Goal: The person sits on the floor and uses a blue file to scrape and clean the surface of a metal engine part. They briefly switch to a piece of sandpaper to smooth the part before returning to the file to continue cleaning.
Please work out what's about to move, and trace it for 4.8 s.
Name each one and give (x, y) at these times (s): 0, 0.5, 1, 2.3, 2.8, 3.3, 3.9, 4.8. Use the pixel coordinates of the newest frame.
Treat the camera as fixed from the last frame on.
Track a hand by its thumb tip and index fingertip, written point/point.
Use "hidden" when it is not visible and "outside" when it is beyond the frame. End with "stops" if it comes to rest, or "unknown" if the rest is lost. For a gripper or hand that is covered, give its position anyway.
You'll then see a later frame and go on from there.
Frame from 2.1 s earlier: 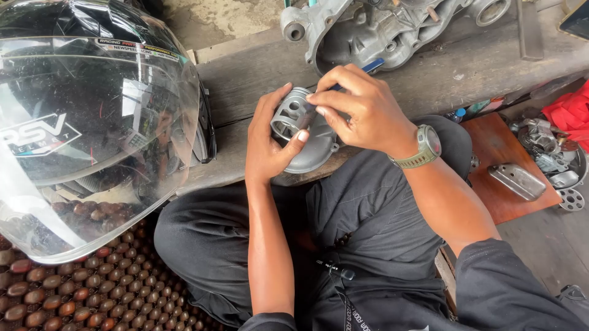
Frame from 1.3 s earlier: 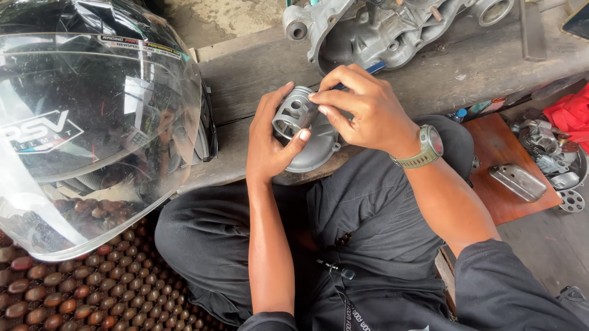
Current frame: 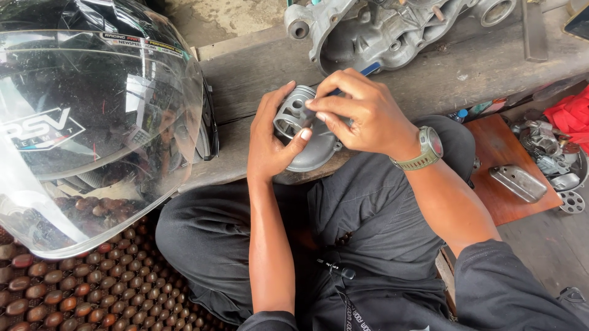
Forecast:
blue-handled metal file: (336, 94) (342, 88) (346, 87) (341, 90) (343, 90) (338, 93) (335, 94) (345, 89)
right hand: (318, 108)/(315, 112) (322, 104)/(319, 109) (324, 99)/(322, 103) (321, 105)/(319, 109) (322, 105)/(319, 107) (318, 109)/(315, 112) (316, 113)/(311, 117) (326, 100)/(322, 101)

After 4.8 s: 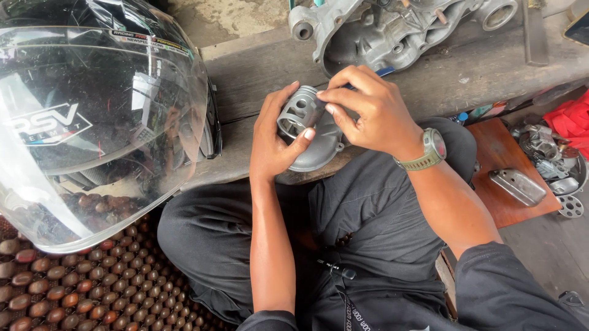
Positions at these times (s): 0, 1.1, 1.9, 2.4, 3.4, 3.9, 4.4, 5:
right hand: (329, 101)/(325, 102) (323, 106)/(318, 109) (324, 105)/(321, 107) (325, 106)/(320, 110) (324, 108)/(319, 110) (329, 99)/(324, 101) (322, 111)/(315, 113) (324, 108)/(317, 110)

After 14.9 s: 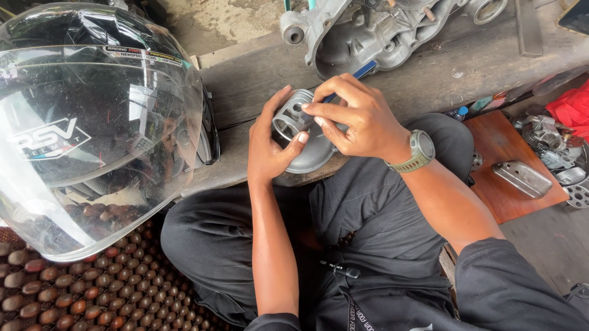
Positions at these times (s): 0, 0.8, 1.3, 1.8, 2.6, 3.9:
right hand: (318, 112)/(308, 116) (321, 105)/(314, 104) (316, 111)/(310, 113) (318, 109)/(312, 110) (321, 104)/(316, 106) (316, 111)/(312, 114)

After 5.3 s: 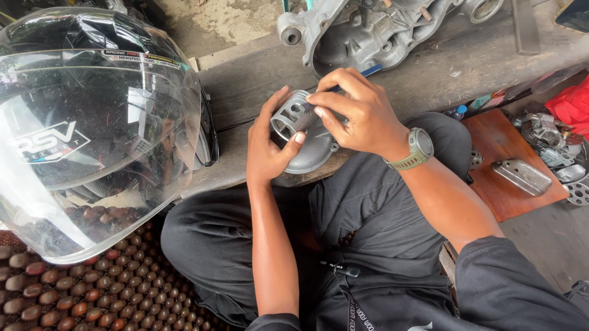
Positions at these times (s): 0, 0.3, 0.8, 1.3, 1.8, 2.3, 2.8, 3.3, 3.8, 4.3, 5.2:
left hand: (304, 136)/(286, 88) (304, 136)/(286, 100) (302, 135)/(285, 99) (300, 135)/(287, 100) stops

